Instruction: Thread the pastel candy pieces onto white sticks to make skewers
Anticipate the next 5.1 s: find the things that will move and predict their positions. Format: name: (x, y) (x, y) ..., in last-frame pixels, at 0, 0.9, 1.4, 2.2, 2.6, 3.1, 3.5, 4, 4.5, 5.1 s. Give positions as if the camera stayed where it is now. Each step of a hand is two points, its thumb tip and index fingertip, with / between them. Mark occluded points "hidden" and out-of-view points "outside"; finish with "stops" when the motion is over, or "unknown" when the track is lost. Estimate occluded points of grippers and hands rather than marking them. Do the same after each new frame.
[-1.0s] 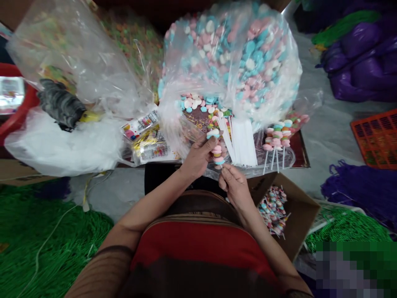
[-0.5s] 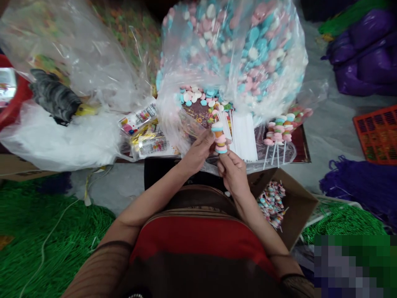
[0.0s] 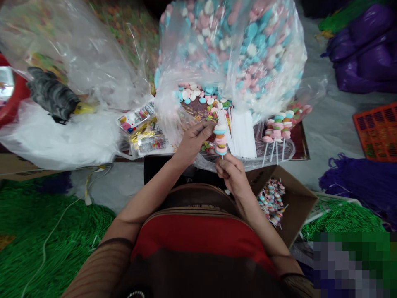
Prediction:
pastel candy skewer: (221, 142) (215, 153) (213, 132) (203, 136) (212, 136) (245, 130) (265, 127) (260, 128) stops
white stick: hidden hidden hidden hidden hidden hidden hidden hidden (234, 131) (209, 142)
left hand: (214, 123)/(216, 128) (219, 139)/(214, 146) (204, 123)/(207, 120) (216, 133)/(226, 152) (227, 148)/(226, 151) (202, 127)/(201, 121) (201, 131)/(200, 128) (201, 132)/(201, 130) (203, 133)/(202, 131) (206, 129)/(208, 131)
right hand: (216, 160)/(217, 163) (208, 158)/(210, 156) (215, 152)/(210, 154) (206, 159)/(200, 162) (208, 156)/(207, 164) unknown

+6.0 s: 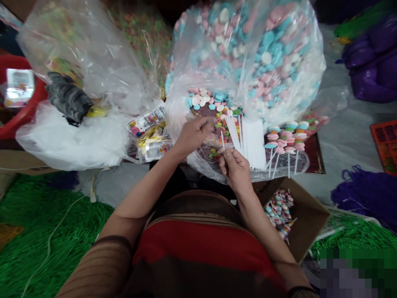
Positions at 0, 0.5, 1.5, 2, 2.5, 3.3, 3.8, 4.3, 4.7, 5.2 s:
white stick: (223, 145) (223, 146) (218, 134) (215, 128) (220, 132) (214, 149) (215, 149) (218, 152) (220, 155) (223, 158)
pink candy piece: hidden hidden hidden (210, 130) (211, 131) (207, 132) (208, 134) (213, 139) (217, 143) (222, 148)
left hand: (213, 123)/(214, 126) (197, 108)/(200, 105) (207, 121)/(208, 112) (204, 114)/(217, 108) (202, 120)/(213, 113) (206, 124)/(211, 109) (208, 131)/(215, 112) (223, 147)/(234, 139) (234, 159)/(243, 147) (218, 137)/(228, 139)

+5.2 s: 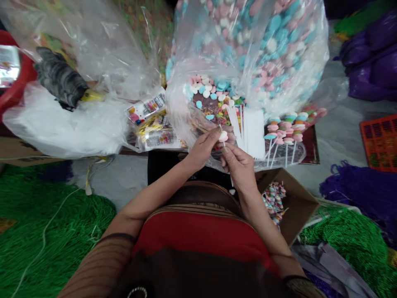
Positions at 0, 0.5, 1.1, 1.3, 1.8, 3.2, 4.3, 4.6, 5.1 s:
white stick: (225, 147) (238, 144) (254, 142) (249, 142) (244, 143) (235, 145) (227, 149) (228, 158) (229, 153)
pink candy piece: (223, 137) (236, 150) (257, 135) (250, 136) (245, 138) (234, 139) (225, 144) (226, 152) (229, 148)
red gummy ring: hidden hidden hidden hidden hidden (218, 119) (217, 124) (221, 143) (228, 143)
left hand: (220, 124)/(229, 128) (241, 142)/(243, 151) (213, 126)/(219, 125) (219, 122)/(220, 126) (217, 121)/(218, 124) (222, 114)/(223, 117) (220, 121)/(218, 124) (220, 137)/(220, 137) (223, 140)/(223, 140)
right hand: (222, 148)/(215, 144) (229, 154)/(224, 163) (250, 144)/(244, 140) (245, 145)/(238, 141) (241, 146)/(235, 143) (232, 152)/(225, 146) (227, 155)/(217, 153) (227, 162)/(218, 161) (228, 157)/(221, 161)

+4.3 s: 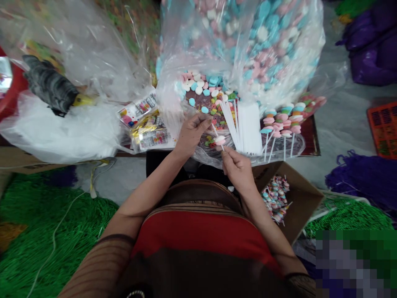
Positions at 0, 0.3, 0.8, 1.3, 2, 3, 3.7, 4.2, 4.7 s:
white stick: (221, 146) (224, 155) (224, 150) (236, 146) (226, 145) (233, 140) (233, 139) (235, 126) (231, 129)
pink candy piece: (220, 141) (221, 149) (224, 145) (236, 140) (225, 140) (232, 136) (232, 136) (236, 119) (231, 123)
red gummy ring: (210, 121) (216, 140) (223, 140) (236, 133) (224, 134) (231, 130) (231, 130) (236, 111) (231, 115)
left hand: (213, 117)/(211, 120) (215, 133)/(215, 134) (217, 136)/(218, 137) (204, 115)/(207, 118) (221, 115)/(223, 117) (210, 107)/(207, 110) (193, 100)/(195, 98) (225, 122)/(223, 120) (220, 119)/(220, 135)
right hand: (221, 151)/(213, 151) (222, 159)/(214, 159) (223, 154)/(217, 158) (235, 150)/(227, 153) (225, 149)/(219, 152) (231, 140)/(223, 145) (230, 141)/(224, 146) (221, 127)/(224, 127) (221, 131)/(221, 133)

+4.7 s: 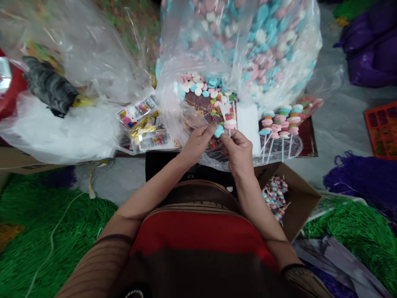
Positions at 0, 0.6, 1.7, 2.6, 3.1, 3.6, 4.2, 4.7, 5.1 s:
white stick: (230, 131) (225, 147) (225, 152) (239, 139) (236, 139) (236, 139) (228, 143) (222, 146) (223, 147)
pink candy piece: (230, 124) (224, 141) (222, 147) (239, 135) (236, 135) (237, 136) (226, 139) (221, 142) (221, 142)
red gummy ring: (230, 117) (222, 135) (219, 141) (239, 130) (237, 129) (237, 130) (225, 133) (219, 136) (220, 136)
blue candy piece: (219, 131) (206, 120) (214, 131) (241, 124) (238, 123) (238, 124) (224, 127) (218, 130) (219, 130)
orange gummy ring: hidden hidden hidden hidden hidden hidden (211, 109) (210, 113) (215, 118)
left hand: (219, 121)/(219, 136) (209, 113)/(212, 123) (217, 133)/(221, 127) (209, 106)/(209, 108) (209, 109)/(210, 111) (213, 116)/(213, 118) (211, 109)/(212, 104) (212, 111)/(211, 107) (216, 119)/(218, 112)
right hand: (220, 133)/(220, 134) (222, 151)/(214, 147) (223, 154)/(214, 157) (236, 140)/(230, 142) (234, 140)/(228, 142) (234, 140)/(228, 143) (226, 144)/(219, 147) (221, 148)/(214, 151) (222, 150)/(214, 150)

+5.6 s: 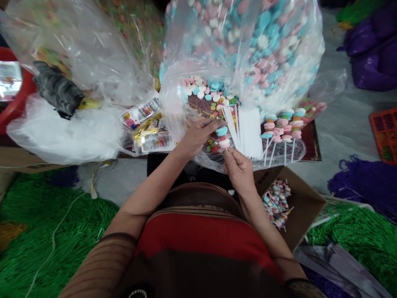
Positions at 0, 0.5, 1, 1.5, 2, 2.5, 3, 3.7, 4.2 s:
white stick: (226, 148) (226, 143) (233, 138) (239, 136) (232, 122) (236, 122) (235, 118) (238, 122) (234, 122)
pink candy piece: (225, 143) (224, 139) (233, 134) (239, 131) (232, 113) (237, 116) (237, 109) (241, 112) (235, 114)
red gummy ring: (223, 137) (223, 134) (233, 129) (238, 125) (231, 108) (238, 110) (237, 102) (242, 105) (236, 107)
blue candy piece: (222, 132) (222, 129) (231, 124) (238, 118) (230, 102) (238, 104) (237, 95) (243, 98) (236, 100)
orange gummy ring: (220, 125) (221, 123) (231, 118) (238, 113) (229, 96) (239, 98) (237, 88) (244, 91) (236, 92)
blue candy piece: hidden hidden hidden (199, 96) (222, 127) (225, 127) (223, 124) (225, 125) (221, 127)
left hand: (227, 117)/(224, 126) (221, 113)/(220, 126) (200, 94)/(197, 90) (197, 100)/(201, 97) (219, 120)/(219, 121) (205, 98)/(207, 97) (219, 121)/(219, 120) (218, 120)/(214, 121) (220, 126)/(216, 123)
right hand: (225, 150)/(216, 152) (226, 144)/(225, 148) (234, 141)/(227, 144) (234, 136)/(232, 139) (224, 120)/(224, 124) (230, 122)/(229, 129) (229, 114)/(226, 123) (231, 120)/(229, 126) (228, 122)/(226, 130)

